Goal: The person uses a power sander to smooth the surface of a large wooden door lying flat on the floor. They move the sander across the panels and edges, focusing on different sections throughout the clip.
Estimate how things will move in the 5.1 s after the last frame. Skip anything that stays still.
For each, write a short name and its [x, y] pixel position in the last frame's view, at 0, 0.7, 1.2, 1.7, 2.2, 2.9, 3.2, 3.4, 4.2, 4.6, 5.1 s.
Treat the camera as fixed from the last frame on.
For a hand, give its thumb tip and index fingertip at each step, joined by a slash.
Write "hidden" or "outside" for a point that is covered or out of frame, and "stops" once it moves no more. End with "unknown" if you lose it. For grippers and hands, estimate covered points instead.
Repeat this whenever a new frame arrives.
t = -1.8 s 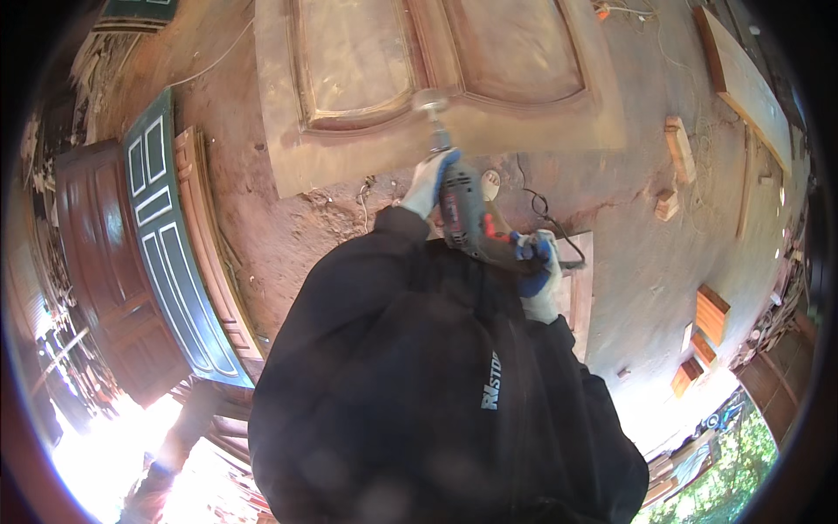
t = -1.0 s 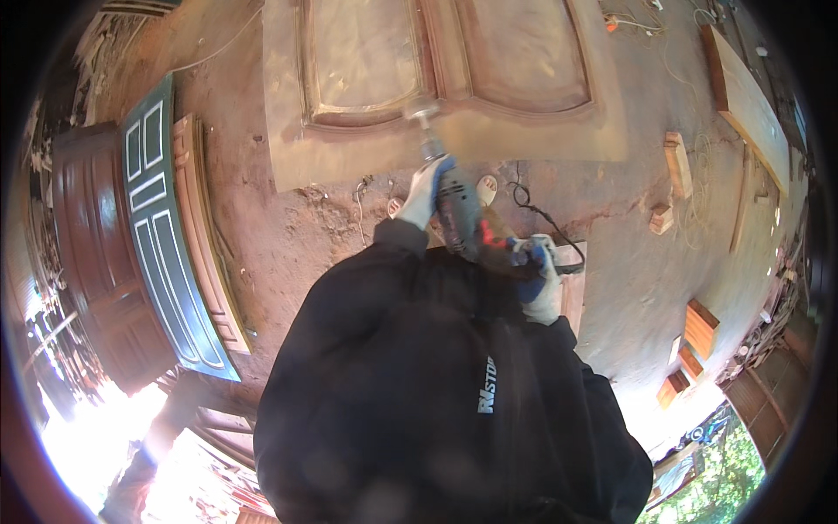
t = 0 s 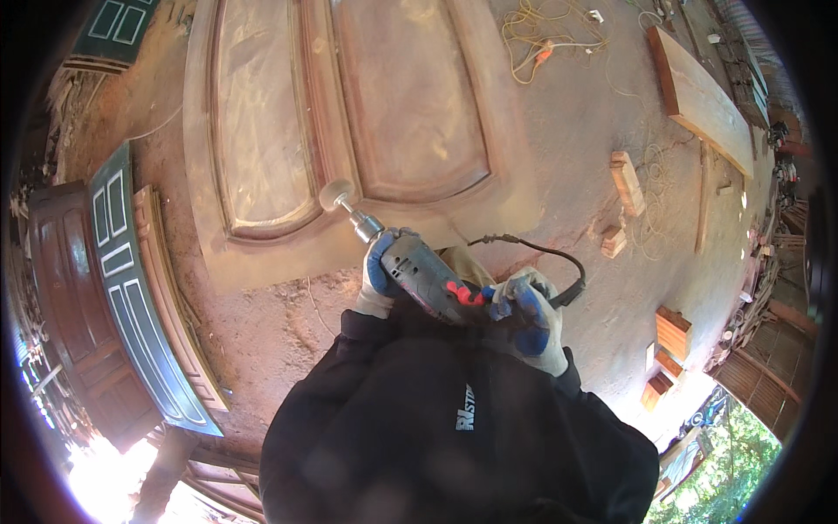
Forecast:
gray corded drill with red trigger and sanding wheel: [422, 274] [593, 225] [596, 193] [602, 145] [514, 117] [348, 202] [330, 152] [343, 203] [352, 253] [319, 88] [327, 137]
left hand: [385, 237]/[399, 234] [525, 218]/[533, 213] [528, 191]/[529, 181] [521, 149]/[522, 144] [429, 146]/[428, 144] [273, 223]/[285, 212] [255, 173]/[271, 164] [271, 232]/[284, 215] [283, 268]/[293, 253] [246, 111]/[261, 107] [257, 170]/[272, 160]
right hand: [518, 289]/[512, 299] [659, 185]/[655, 192] [656, 114]/[654, 126] [660, 56]/[631, 41] outside [355, 88]/[357, 98] [351, 46]/[352, 55] [358, 104]/[361, 112] [354, 163]/[358, 167] outside [341, 33]/[343, 36]

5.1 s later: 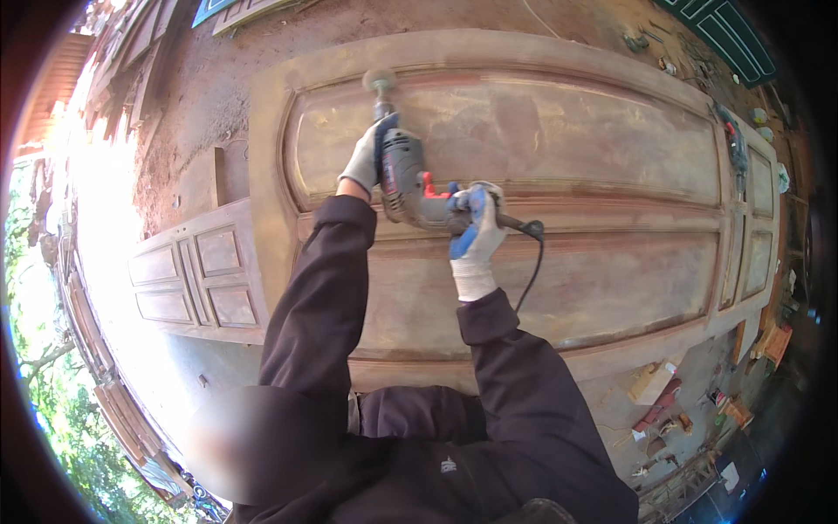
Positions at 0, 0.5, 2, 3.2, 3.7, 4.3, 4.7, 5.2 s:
gray corded drill with red trigger and sanding wheel: [403, 173] [545, 176] [320, 189] [335, 199] [347, 191] [340, 217] [342, 227] [422, 304]
left hand: [396, 115]/[403, 128] [541, 116]/[539, 129] [310, 136]/[321, 144] [316, 157]/[337, 159] [322, 151]/[343, 152] [320, 185]/[344, 175] [323, 188]/[351, 182] [408, 231]/[419, 238]
right hand: [483, 189]/[481, 191] [624, 217]/[616, 216] [376, 187]/[375, 188] [364, 179]/[364, 184] [385, 163]/[384, 171] [348, 198]/[353, 204] [351, 218]/[356, 222] [488, 347]/[482, 346]

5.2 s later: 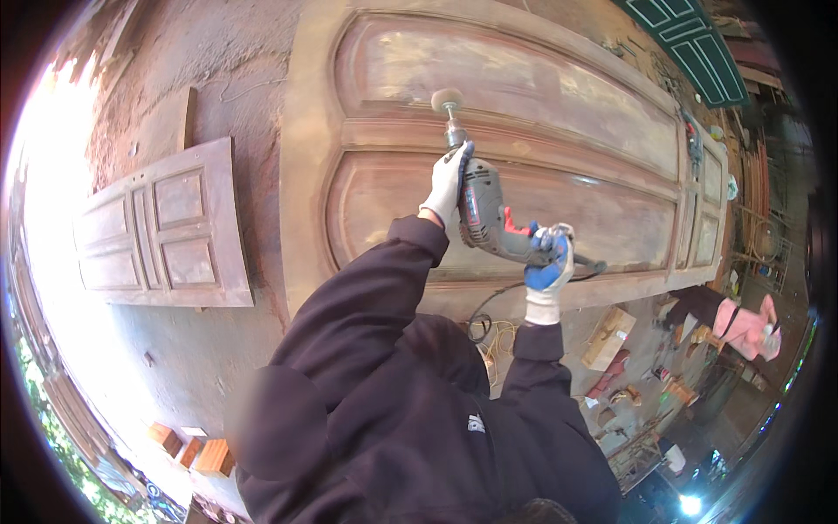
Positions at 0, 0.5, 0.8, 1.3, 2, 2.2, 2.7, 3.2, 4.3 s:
gray corded drill with red trigger and sanding wheel: [481, 204] [547, 226] [541, 228] [462, 208] [587, 224] [607, 224] [572, 218] [635, 231] [632, 226]
left hand: [461, 144]/[465, 154] [545, 172]/[540, 180] [540, 174]/[537, 184] [450, 153]/[458, 171] [584, 174]/[575, 182] [608, 182]/[599, 188] [549, 169]/[549, 176] [636, 192]/[628, 196] [632, 188]/[625, 192]
right hand: [558, 228]/[552, 230] [605, 263]/[598, 263] [594, 262]/[590, 264] [514, 235]/[511, 234] [634, 252]/[630, 254] [644, 253]/[641, 254] [618, 240]/[615, 239] [668, 259]/[665, 260] [668, 252]/[665, 253]

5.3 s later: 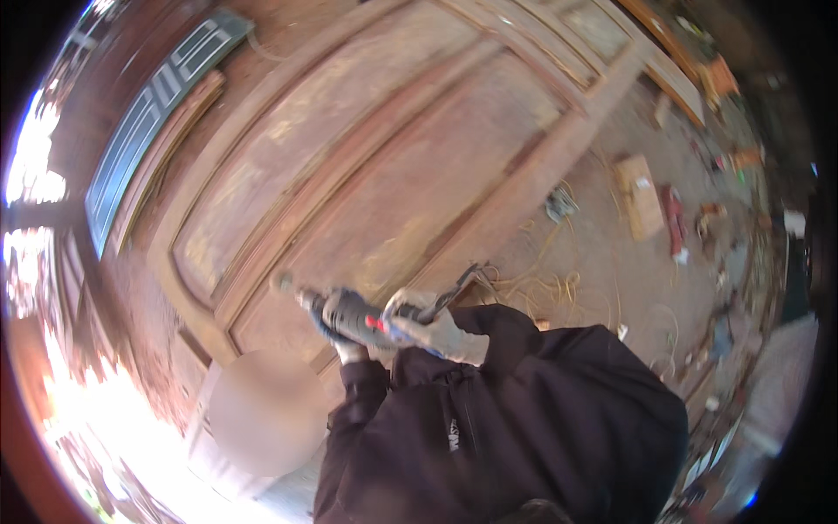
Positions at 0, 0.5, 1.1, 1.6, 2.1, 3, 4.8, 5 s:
gray corded drill with red trigger and sanding wheel: [354, 320] [356, 367] [585, 268] [641, 229] [634, 160] [636, 136] stops
left hand: [307, 301]/[328, 305] [311, 352]/[328, 360] [526, 257]/[538, 258] [592, 219]/[596, 212] [607, 135]/[609, 135] [602, 113]/[602, 118] [609, 122]/[610, 125] [608, 118]/[610, 122]
right hand: [392, 319]/[390, 316] [394, 388]/[392, 378] [629, 245]/[621, 246] [677, 200]/[670, 195] [669, 149]/[666, 151] [661, 121]/[661, 124] [670, 132]/[670, 137] [669, 130]/[667, 133]

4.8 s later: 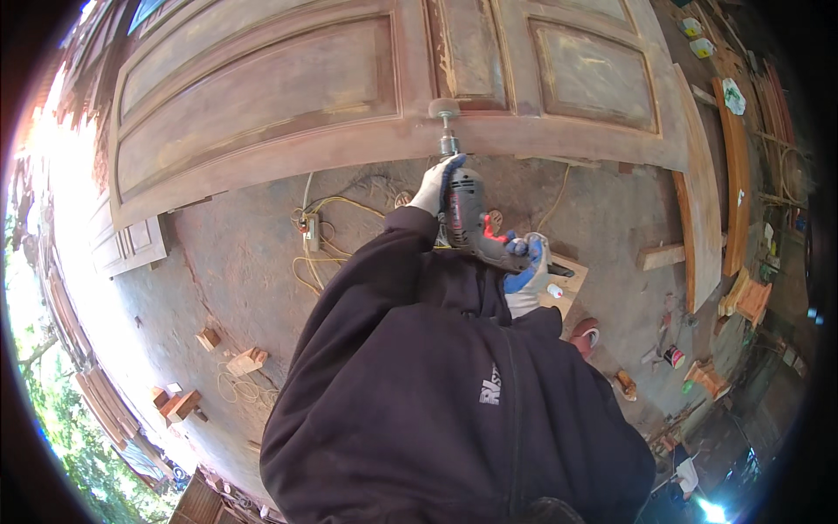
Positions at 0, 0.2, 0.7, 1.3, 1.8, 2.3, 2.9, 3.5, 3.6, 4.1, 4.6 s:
right hand: [538, 238]/[530, 243] [538, 233]/[531, 235] [533, 224]/[525, 228] [536, 228]/[529, 232] [542, 222]/[536, 228] [543, 219]/[537, 226] [541, 214]/[534, 218] [547, 219]/[543, 233] [549, 218]/[544, 231] [546, 215]/[541, 222] [543, 215]/[536, 222]

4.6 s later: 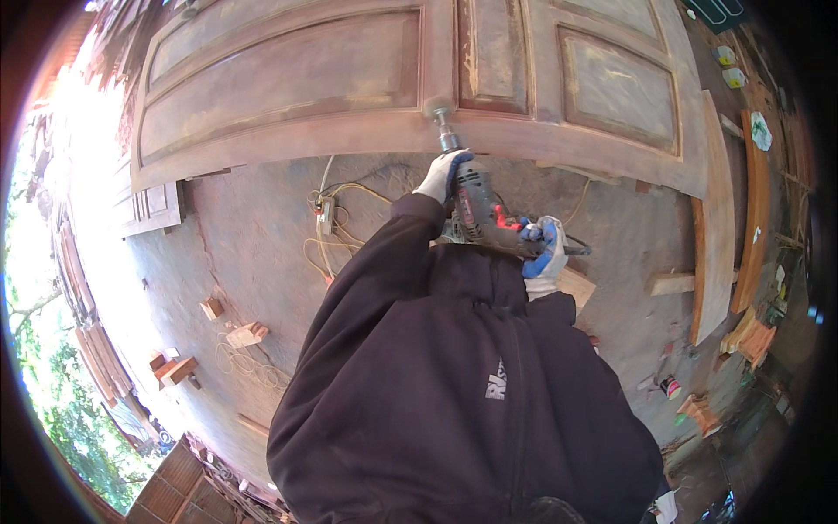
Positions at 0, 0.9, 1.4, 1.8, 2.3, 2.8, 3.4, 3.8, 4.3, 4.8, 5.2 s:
gray corded drill with red trigger and sanding wheel: [474, 204] [482, 200] [484, 206] [503, 212] [510, 204] [538, 209] [542, 209] [541, 208] [539, 204] [539, 210] [506, 205]
left hand: [466, 152]/[468, 152] [476, 150]/[479, 153] [480, 158]/[483, 160] [507, 157]/[507, 161] [517, 152]/[515, 155] [545, 156]/[544, 158] [545, 157]/[543, 162] [539, 153]/[539, 161] [539, 151]/[539, 160] [542, 157]/[542, 160] [501, 152]/[504, 162]
right hand: [551, 221]/[544, 227] [556, 224]/[546, 228] [560, 230]/[550, 235] [570, 249]/[561, 253] [577, 241]/[570, 245] [599, 247]/[593, 255] [610, 241]/[602, 243] [610, 238]/[604, 239] [609, 234]/[602, 235] [606, 245]/[598, 245] [573, 229]/[570, 232]

